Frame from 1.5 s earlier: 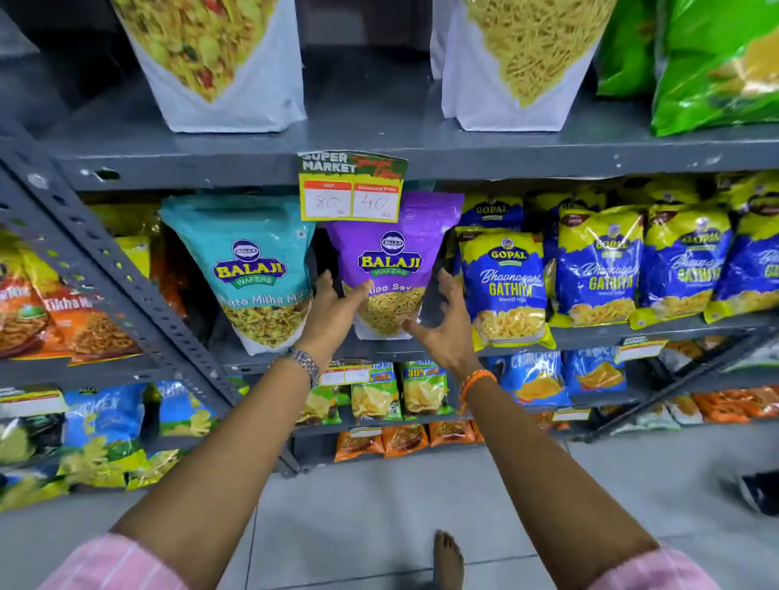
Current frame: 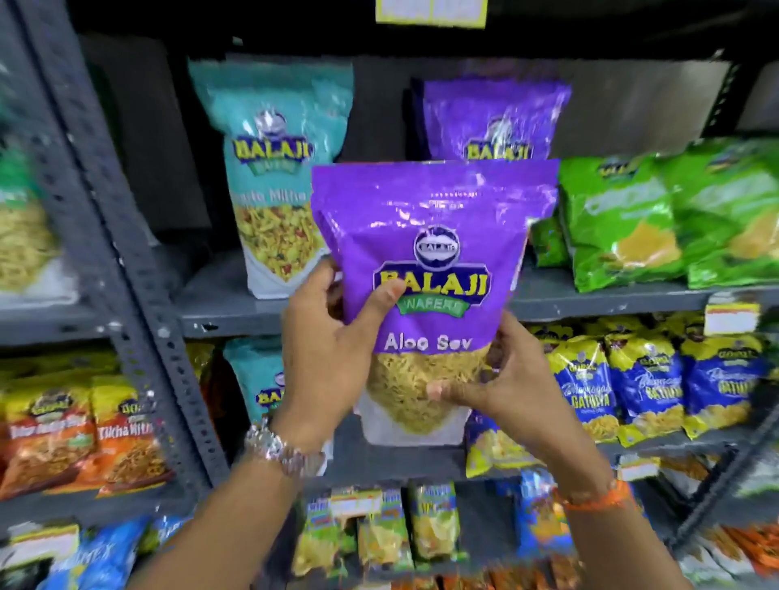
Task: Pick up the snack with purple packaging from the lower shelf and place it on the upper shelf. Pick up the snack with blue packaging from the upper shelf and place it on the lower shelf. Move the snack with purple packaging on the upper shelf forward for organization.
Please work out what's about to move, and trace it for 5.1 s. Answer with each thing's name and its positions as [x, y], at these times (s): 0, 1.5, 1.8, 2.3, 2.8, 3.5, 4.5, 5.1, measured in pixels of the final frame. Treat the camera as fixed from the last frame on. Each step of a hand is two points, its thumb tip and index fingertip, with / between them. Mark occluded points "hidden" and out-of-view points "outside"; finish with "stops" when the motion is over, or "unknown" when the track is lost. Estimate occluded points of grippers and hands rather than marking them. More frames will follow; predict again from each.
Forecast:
purple Balaji Aloo Sev pouch: [426, 298] [389, 192] stops
teal Balaji Khatta Mitha Mix pouch: [278, 180] [279, 189] [266, 191] [214, 204] [190, 266] [376, 436] [401, 392] [395, 396]
left hand: [399, 279]/[379, 268] [280, 190]/[252, 178] [286, 202]/[247, 179] [245, 201]/[190, 183] [195, 288]/[165, 239] [376, 467]/[354, 419] [400, 420]/[383, 386] [335, 366]/[314, 343]
right hand: [430, 398]/[453, 322] [317, 285]/[332, 255] [277, 292]/[315, 237] [225, 290]/[286, 230] [241, 349]/[240, 278] [388, 494]/[398, 429] [410, 444]/[416, 398] [434, 347]/[480, 302]

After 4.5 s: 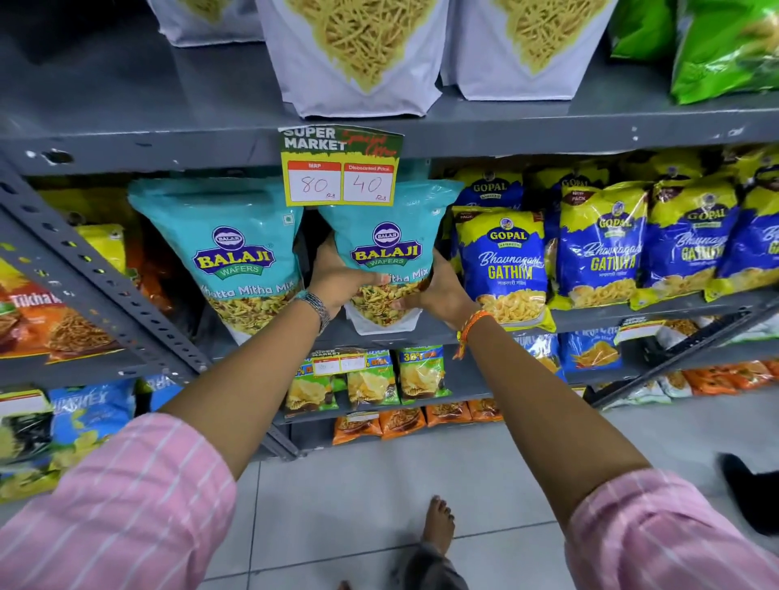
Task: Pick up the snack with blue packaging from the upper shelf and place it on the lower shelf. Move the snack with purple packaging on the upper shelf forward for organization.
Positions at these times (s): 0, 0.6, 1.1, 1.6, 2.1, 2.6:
purple Balaji Aloo Sev pouch: [355, 30] [355, 30] outside outside outside outside
left hand: [385, 288]/[365, 246] [277, 224]/[231, 187] [351, 19]/outside outside [150, 19]/outside outside
right hand: [397, 312]/[406, 260] [436, 194]/[524, 110] [351, 43]/outside [191, 13]/outside [145, 46]/outside [137, 33]/outside

